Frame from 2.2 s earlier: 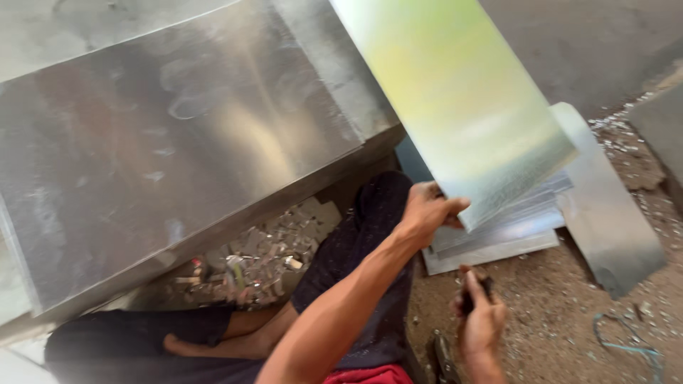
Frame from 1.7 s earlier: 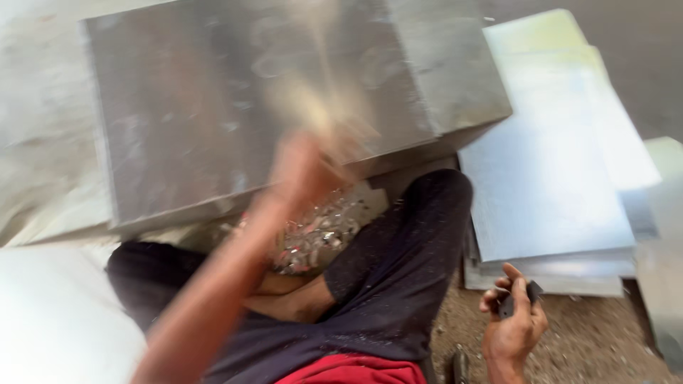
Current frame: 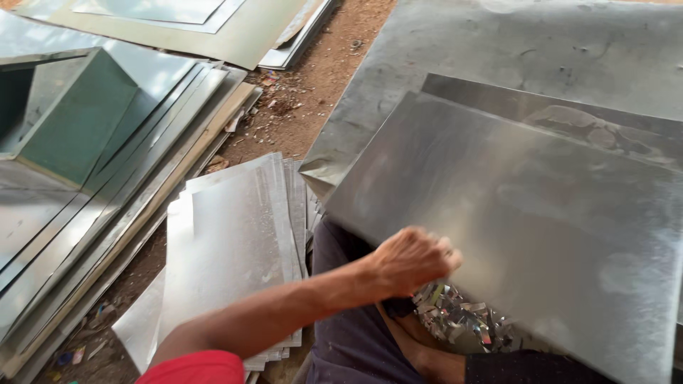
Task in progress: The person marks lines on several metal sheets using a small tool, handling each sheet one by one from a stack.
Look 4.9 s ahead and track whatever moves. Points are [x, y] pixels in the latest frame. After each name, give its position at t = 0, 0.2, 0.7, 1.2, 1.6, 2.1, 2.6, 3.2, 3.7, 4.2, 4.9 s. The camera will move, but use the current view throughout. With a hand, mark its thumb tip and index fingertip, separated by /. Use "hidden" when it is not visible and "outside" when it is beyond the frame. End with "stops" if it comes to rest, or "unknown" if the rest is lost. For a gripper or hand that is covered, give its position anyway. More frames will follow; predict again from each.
shiny rectangular metal sheet: [512, 229] [471, 215] [433, 204] [437, 192] [427, 195] [421, 192] [417, 177] [410, 173] [420, 193] [426, 182] [427, 178]
small dark marking tool: hidden hidden [584, 286] outside [504, 315] outside [503, 339] [534, 287] [577, 344] [495, 241] [495, 292]
left hand: [430, 261]/[440, 254] [443, 303]/[484, 268] [433, 286]/[491, 278] [451, 289]/[513, 277] [453, 298]/[516, 285] [452, 289]/[513, 283] [442, 274]/[493, 264] [424, 261]/[476, 252] [350, 232]/[395, 238] [366, 269]/[418, 249] [391, 257]/[443, 232]

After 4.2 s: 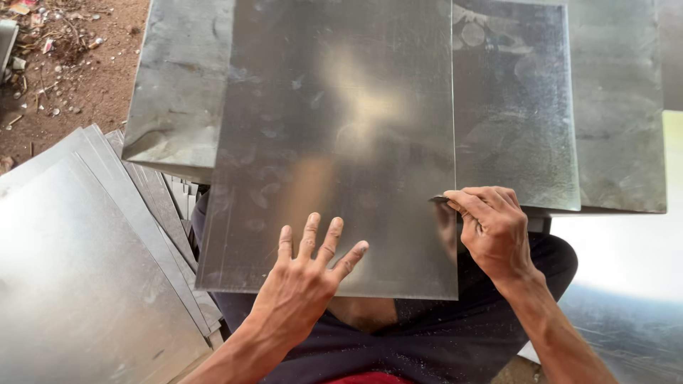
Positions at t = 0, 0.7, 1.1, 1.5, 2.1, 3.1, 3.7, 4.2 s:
shiny rectangular metal sheet: [336, 123] [339, 117] [338, 118] [338, 133] [325, 135] [308, 143] [281, 143] [309, 147]
small dark marking tool: [442, 199] [459, 265] [543, 268] [452, 274] [383, 273] hidden [470, 211] hidden
left hand: [308, 281]/[361, 237] [333, 258]/[383, 207] [331, 253]/[383, 211] [332, 255]/[383, 211] [326, 252]/[369, 206] [256, 273]/[313, 247] [314, 269]/[358, 224] [330, 274]/[383, 224]
right hand: [450, 204]/[448, 195] [429, 258]/[434, 248] [530, 253]/[531, 242] [441, 265]/[443, 253] [390, 278]/[397, 267] [440, 305]/[438, 300] [476, 224]/[479, 214] [445, 335]/[435, 330]

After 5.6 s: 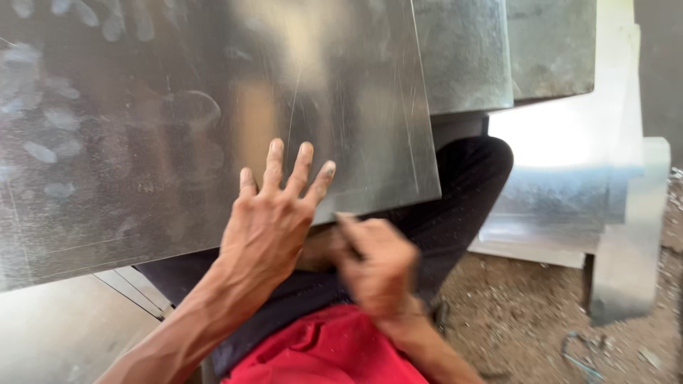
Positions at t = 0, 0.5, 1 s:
shiny rectangular metal sheet: [203, 101] [169, 78] [201, 118]
small dark marking tool: [346, 235] [388, 122] [502, 225]
left hand: [286, 219]/[326, 165] [284, 199]/[321, 156] [201, 261]/[263, 237]
right hand: [380, 223]/[383, 220] [397, 129]/[393, 125] [504, 209]/[494, 199]

